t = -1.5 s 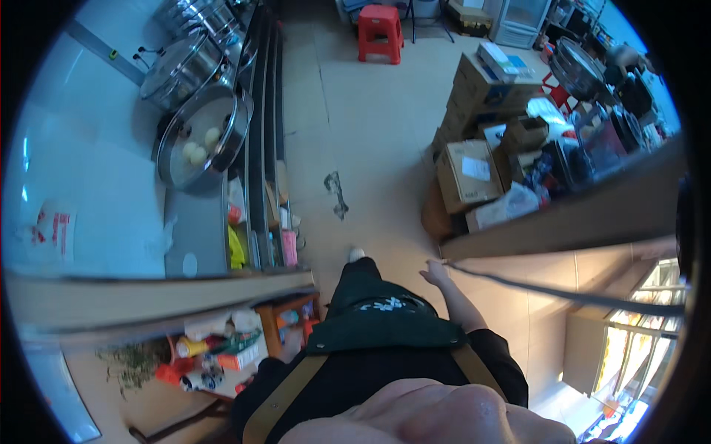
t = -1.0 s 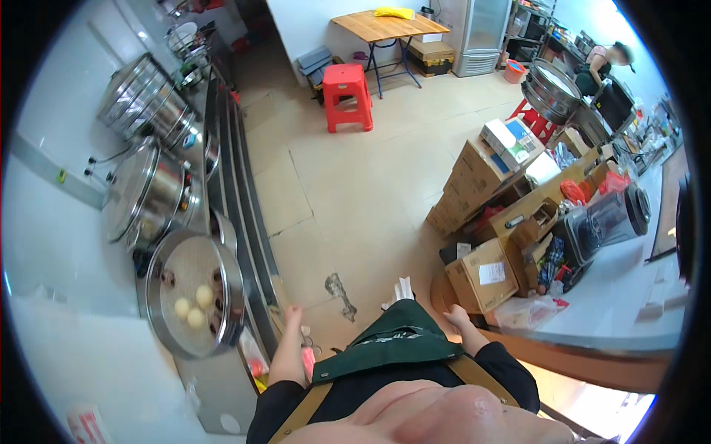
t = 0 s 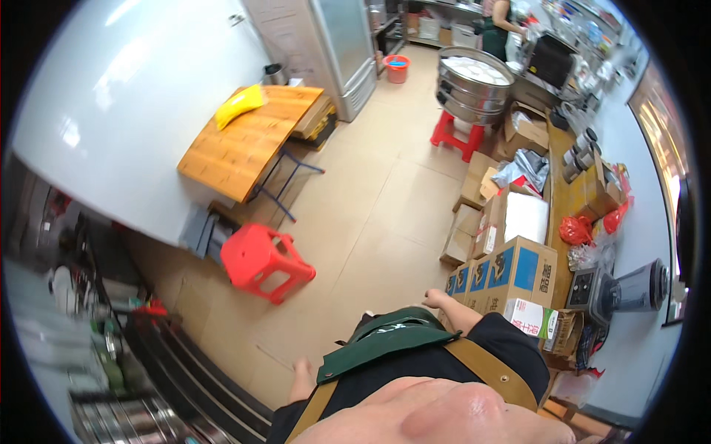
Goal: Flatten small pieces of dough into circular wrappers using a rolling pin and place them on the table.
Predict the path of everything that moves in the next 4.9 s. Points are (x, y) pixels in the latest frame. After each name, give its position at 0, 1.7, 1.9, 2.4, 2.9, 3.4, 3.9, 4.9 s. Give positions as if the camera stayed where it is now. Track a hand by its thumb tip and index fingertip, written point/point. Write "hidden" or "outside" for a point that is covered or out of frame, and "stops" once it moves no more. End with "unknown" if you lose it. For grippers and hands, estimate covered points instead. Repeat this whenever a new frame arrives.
translucent white rolling pin: hidden hidden hidden (526, 36) (526, 36) (531, 38) (531, 44) (501, 37)
left hand: (294, 336)/(294, 339) (358, 72)/(356, 76) (361, 70)/(358, 73) (403, 34)/(401, 36) (439, 35)/(438, 37) (452, 31)/(451, 33) (496, 30)/(497, 32) (522, 57)/(524, 60)
right hand: (421, 306)/(425, 299) (422, 51)/(423, 50) (421, 30)/(421, 30) (452, 30)/(453, 33) (494, 33)/(495, 34) (523, 45)/(526, 49) (521, 49)/(522, 53) (484, 36)/(484, 36)

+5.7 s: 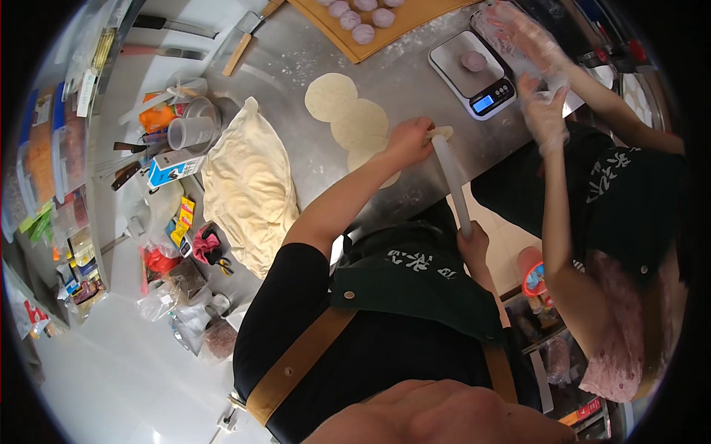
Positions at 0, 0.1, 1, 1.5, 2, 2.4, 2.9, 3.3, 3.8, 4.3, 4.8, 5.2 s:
translucent white rolling pin: (452, 184) (456, 185) (428, 162) (425, 153) (427, 150) (424, 148) (384, 158) (331, 204) (323, 209) (313, 198) (314, 198) (325, 180)
cream cloth cover: (250, 186) (250, 186) (250, 186) (250, 186) (250, 186) (250, 186) (250, 186) (266, 186) (266, 184) (255, 175) stops
thin round dough wrapper: (440, 133) (442, 132) (310, 81) (316, 79) (317, 75) (307, 76) stops
left hand: (430, 142)/(429, 135) (432, 141)/(433, 135) (295, 79)/(298, 79) (314, 71)/(312, 70) (314, 61)/(312, 59) (288, 61)/(288, 60) (307, 247)/(311, 246) (279, 260)/(283, 258) (276, 253)/(280, 252) (229, 215)/(233, 205) (273, 231)/(268, 231) (275, 229)/(269, 232)
right hand: (461, 229)/(466, 229) (462, 230)/(467, 229) (446, 207)/(453, 208) (445, 200)/(451, 198) (446, 198)/(451, 194) (445, 195)/(450, 190) (419, 196)/(424, 187) (381, 222)/(386, 214) (361, 227)/(374, 217) (354, 216)/(368, 206) (354, 215)/(369, 209) (357, 201)/(368, 206)

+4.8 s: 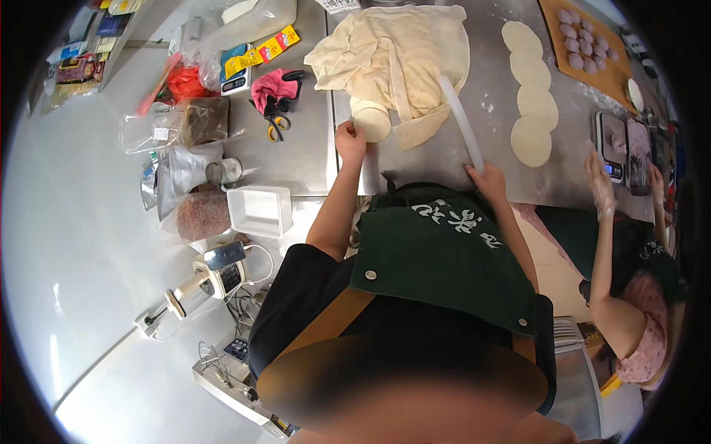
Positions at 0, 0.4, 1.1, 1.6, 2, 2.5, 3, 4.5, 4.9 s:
translucent white rolling pin: (462, 124) (489, 117) (523, 138) (531, 169) (529, 163) (518, 149) (528, 170) (530, 179) (516, 162)
cream cloth cover: (391, 67) (391, 67) (391, 67) (392, 59) (383, 65) (376, 85) stops
small dough disc: (371, 125) (370, 124) (399, 148) (477, 129) (477, 129) (477, 129) (477, 129) (479, 156) (479, 161)
left hand: (359, 127)/(350, 125) (363, 127)/(351, 126) (389, 152)/(386, 149) (420, 82)/(407, 71) (385, 72)/(376, 72) (332, 163)/(324, 162) (422, 132)/(419, 129) (461, 159)/(455, 150) (466, 148)/(462, 142)
right hand: (467, 167)/(475, 171) (477, 157)/(480, 168) (500, 174)/(500, 184) (504, 204)/(503, 211) (503, 200)/(503, 207) (498, 188)/(499, 194) (506, 207)/(507, 215) (510, 216)/(515, 221) (517, 196)/(522, 191)

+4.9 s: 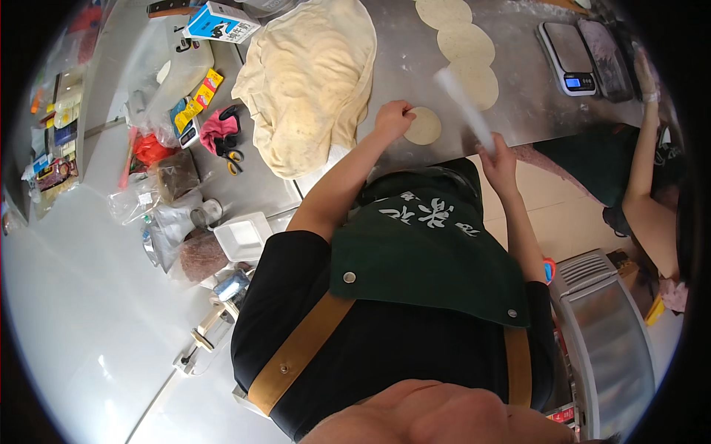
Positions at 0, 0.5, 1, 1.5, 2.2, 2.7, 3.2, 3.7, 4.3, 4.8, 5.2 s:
translucent white rolling pin: (467, 111) (434, 134) (429, 140) (434, 149) (469, 174) (480, 176) (483, 174) (478, 164) (477, 133) (467, 142) (474, 150)
thin round dough wrapper: (474, 87) (474, 87) (474, 87) (474, 87) (475, 87) (479, 85) (506, 94) (479, 26) outside stops
small dough disc: (422, 125) (417, 121) (417, 120) (419, 125) (423, 120) (423, 120) (423, 120) (423, 120) (423, 120) (420, 126) (399, 54)
left hand: (414, 116)/(409, 110) (407, 121)/(404, 114) (413, 119)/(411, 107) (414, 119)/(410, 112) (451, 79)/(442, 79) (467, 87)/(457, 77) (488, 107)/(489, 103) (467, 29)/(464, 25) (393, 87)/(387, 83) (412, 119)/(404, 113) (396, 63)/(392, 63)
right hand: (480, 148)/(484, 140) (438, 142)/(438, 127) (441, 123)/(449, 101) (439, 140)/(457, 116) (482, 185)/(490, 173) (493, 191)/(501, 181) (496, 187)/(503, 177) (493, 181)/(501, 171) (494, 160)/(504, 148) (478, 166)/(489, 158) (479, 175)/(491, 169)

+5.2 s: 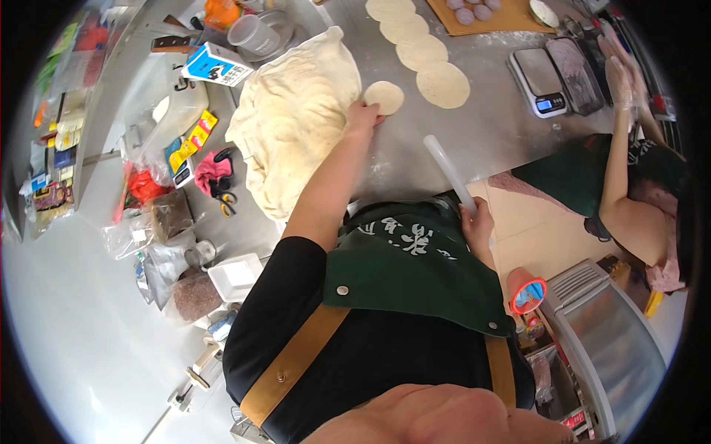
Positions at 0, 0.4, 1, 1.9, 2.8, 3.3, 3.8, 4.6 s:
translucent white rolling pin: (455, 183) (451, 183) (431, 152) (432, 164) (425, 166) (423, 156) (430, 172) (419, 164)
small dough disc: (383, 98) (406, 141) (415, 138) (422, 140) (409, 142) (413, 136) (411, 144) (407, 140)
left hand: (380, 105)/(377, 105) (394, 147)/(391, 143) (403, 140)/(398, 136) (412, 140)/(411, 134) (398, 146)/(397, 135) (406, 142)/(405, 135) (395, 149)/(394, 141) (401, 140)/(400, 134)
right hand: (461, 206)/(472, 199) (468, 201)/(472, 188) (436, 147)/(440, 134) (435, 160)/(441, 136) (431, 149)/(436, 130) (421, 132)/(432, 110) (444, 176)/(442, 161) (432, 145)/(438, 124)

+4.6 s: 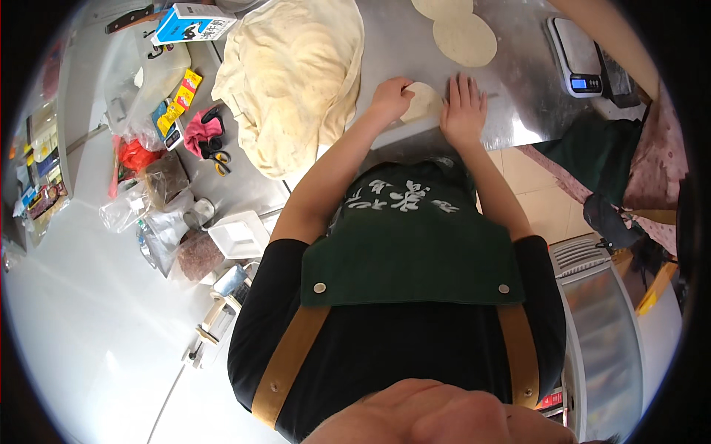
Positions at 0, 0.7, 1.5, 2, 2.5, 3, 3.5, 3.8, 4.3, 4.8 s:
translucent white rolling pin: (431, 122) (443, 138) (437, 117) (435, 130) (439, 125) (432, 120) (434, 130) (444, 141) (433, 124) (428, 109)
left hand: (411, 94)/(411, 85) (408, 105)/(409, 97) (411, 97)/(412, 88) (414, 104)/(415, 93) (400, 105)/(400, 93) (409, 100)/(409, 88) (413, 104)/(413, 92) (405, 106)/(404, 91) (403, 103)/(399, 93) (414, 99)/(410, 89)
right hand: (447, 103)/(455, 81) (460, 145)/(460, 129) (444, 94)/(451, 69) (445, 124)/(455, 99) (454, 129)/(453, 113) (437, 92)/(448, 69) (442, 121)/(454, 95) (461, 149)/(459, 131) (440, 104)/(448, 88) (438, 87)/(452, 66)

